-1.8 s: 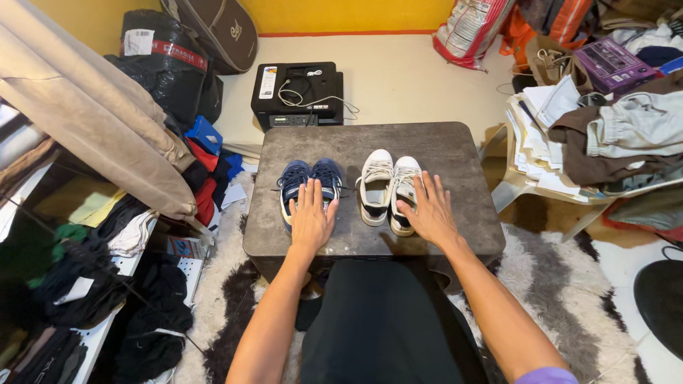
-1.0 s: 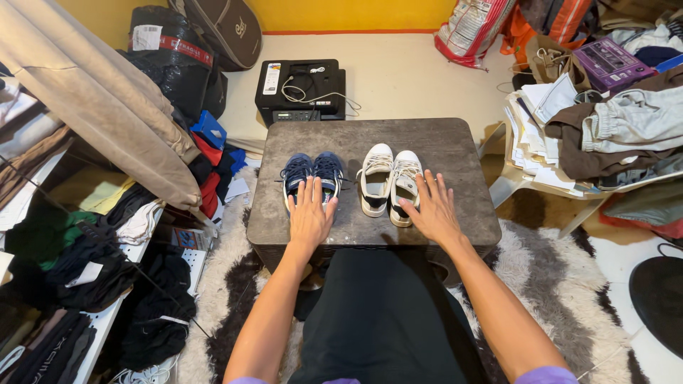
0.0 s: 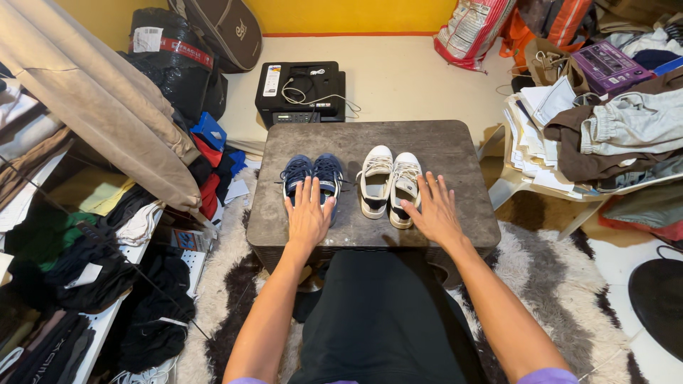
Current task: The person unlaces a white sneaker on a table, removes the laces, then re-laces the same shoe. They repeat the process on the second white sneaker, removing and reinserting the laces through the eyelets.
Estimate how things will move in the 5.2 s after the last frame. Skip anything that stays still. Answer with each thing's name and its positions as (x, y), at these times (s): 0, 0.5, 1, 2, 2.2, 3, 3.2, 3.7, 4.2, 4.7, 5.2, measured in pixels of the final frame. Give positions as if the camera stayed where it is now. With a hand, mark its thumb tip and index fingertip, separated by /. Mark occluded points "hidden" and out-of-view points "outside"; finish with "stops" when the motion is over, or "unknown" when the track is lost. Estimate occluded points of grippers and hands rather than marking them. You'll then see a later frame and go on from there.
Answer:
navy blue sneaker: (296, 180) (296, 180) (296, 180) (296, 180) (294, 177) (287, 164) (285, 158) (285, 155) (279, 157) stops
navy blue sneaker: (328, 180) (328, 180) (328, 180) (328, 180) (322, 178) (315, 164) (311, 157) stops
left hand: (332, 200)/(314, 179) (332, 200)/(314, 179) (330, 202)/(313, 179) (306, 208)/(297, 188) (300, 210)/(297, 196) (291, 190)/(287, 184) (290, 183)/(287, 176) (290, 179)/(284, 168) (358, 198)/(360, 183) (373, 210)/(374, 196) (373, 205)/(372, 193)
right hand: (403, 204)/(421, 177) (402, 203)/(419, 176) (400, 202)/(418, 174) (340, 201)/(346, 182) (325, 194)/(336, 188) (320, 178)/(325, 175) (317, 171)/(321, 167) (315, 168)/(322, 167) (373, 184)/(375, 176) (391, 217)/(399, 204) (395, 213)/(403, 201)

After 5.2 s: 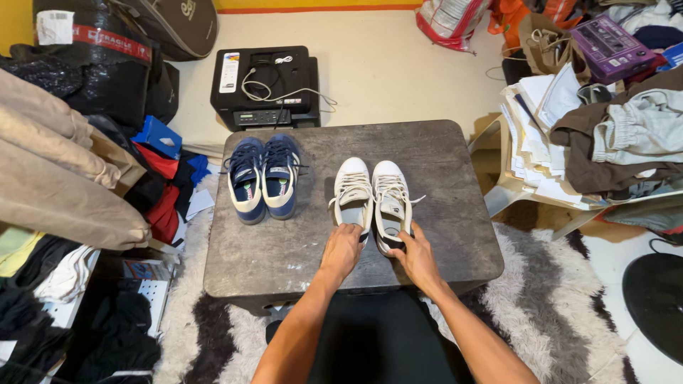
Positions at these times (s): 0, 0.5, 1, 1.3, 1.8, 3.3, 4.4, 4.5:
white sneaker with black heel: (353, 197) (358, 203) (358, 203) (353, 194) (351, 209) (363, 234) (355, 242) (355, 244)
white sneaker with black heel: (392, 205) (437, 160) (441, 162) (438, 153) (435, 162) stops
white shoelace: (353, 189) (353, 189) (353, 189) (353, 189) (353, 189) (353, 189) (353, 189) (355, 244)
left hand: (364, 244)/(363, 230) (414, 205)/(414, 198) (412, 201)/(413, 197) (366, 200)/(360, 198) (343, 223)/(333, 225) (343, 238)/(344, 226) (335, 246)/(334, 231) (336, 244)/(341, 226)
right hand: (391, 251)/(399, 235) (438, 198)/(445, 180) (439, 200)/(448, 185) (424, 197)/(438, 175) (375, 219)/(361, 204) (372, 234)/(382, 221) (375, 243)/(381, 229) (371, 238)/(373, 229)

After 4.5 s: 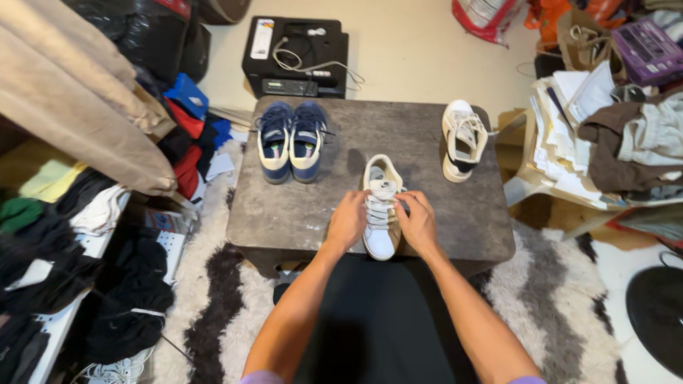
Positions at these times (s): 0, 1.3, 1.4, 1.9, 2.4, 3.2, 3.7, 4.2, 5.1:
left hand: (362, 208)/(368, 191) (351, 196)/(360, 183) (355, 196)/(362, 183) (366, 184)/(368, 187) (390, 201)/(386, 195) (377, 194)/(377, 192) (357, 187)/(357, 190) (361, 190)/(360, 177) (374, 197)/(379, 192)
right hand: (396, 205)/(397, 197) (391, 184)/(393, 182) (391, 187)/(393, 184) (403, 206)/(408, 193) (401, 198)/(403, 196) (401, 196)/(405, 195) (402, 196)/(405, 196) (386, 202)/(392, 187) (399, 202)/(400, 202)

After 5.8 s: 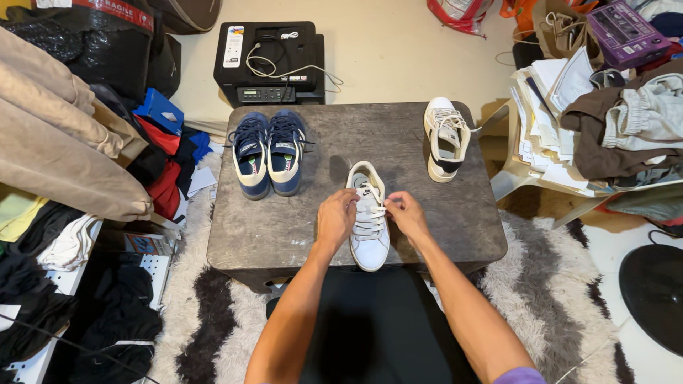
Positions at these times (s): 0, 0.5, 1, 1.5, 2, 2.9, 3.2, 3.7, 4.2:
left hand: (353, 203)/(357, 199) (352, 203)/(356, 199) (353, 203)/(357, 199) (353, 204)/(356, 200) (352, 205)/(357, 201) (348, 204)/(353, 199) (344, 206)/(343, 196) (344, 182)/(345, 176) (353, 199)/(345, 203)
right hand: (387, 203)/(388, 201) (391, 202)/(391, 201) (397, 205)/(395, 208) (397, 204)/(396, 211) (391, 200)/(386, 194) (399, 203)/(397, 203) (406, 193)/(406, 190) (393, 190)/(392, 185) (383, 201)/(377, 191)

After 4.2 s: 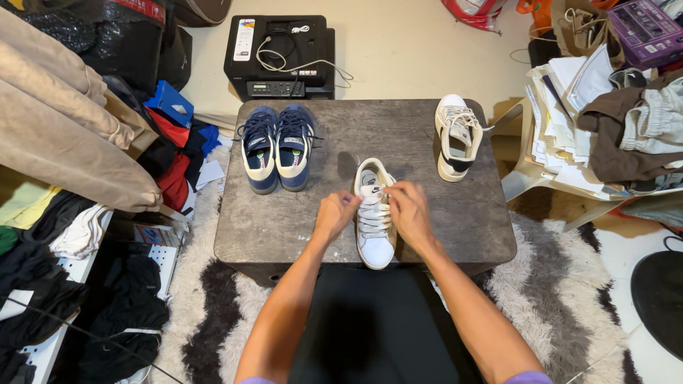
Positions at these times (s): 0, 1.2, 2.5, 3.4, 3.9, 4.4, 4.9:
left hand: (360, 197)/(352, 202) (355, 205)/(352, 206) (356, 203)/(354, 200) (343, 172)/(343, 173) (362, 202)/(366, 197) (347, 214)/(358, 196) (351, 218)/(360, 197)
right hand: (391, 200)/(385, 190) (383, 209)/(363, 198) (384, 205)/(366, 195) (396, 207)/(396, 191) (403, 196)/(400, 191) (408, 188)/(406, 182) (406, 204)/(408, 206)

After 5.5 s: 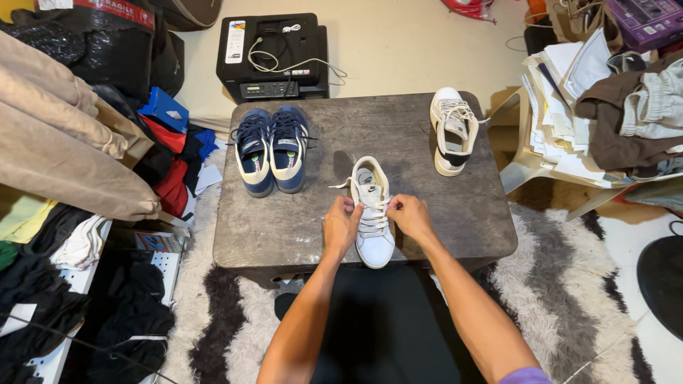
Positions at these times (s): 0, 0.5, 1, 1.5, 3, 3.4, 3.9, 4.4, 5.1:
left hand: (362, 205)/(351, 204) (354, 206)/(351, 209) (354, 211)/(349, 213) (352, 214)/(350, 215) (351, 208)/(350, 210) (336, 213)/(333, 212) (338, 212)/(335, 212) (355, 215)/(352, 216) (356, 220)/(351, 210)
right hand: (389, 210)/(393, 210) (389, 210)/(391, 206) (392, 212)/(395, 209) (391, 212)/(392, 210) (393, 207)/(397, 206) (404, 208)/(406, 203) (403, 208)/(406, 210) (392, 215)/(395, 211) (404, 218)/(409, 199)

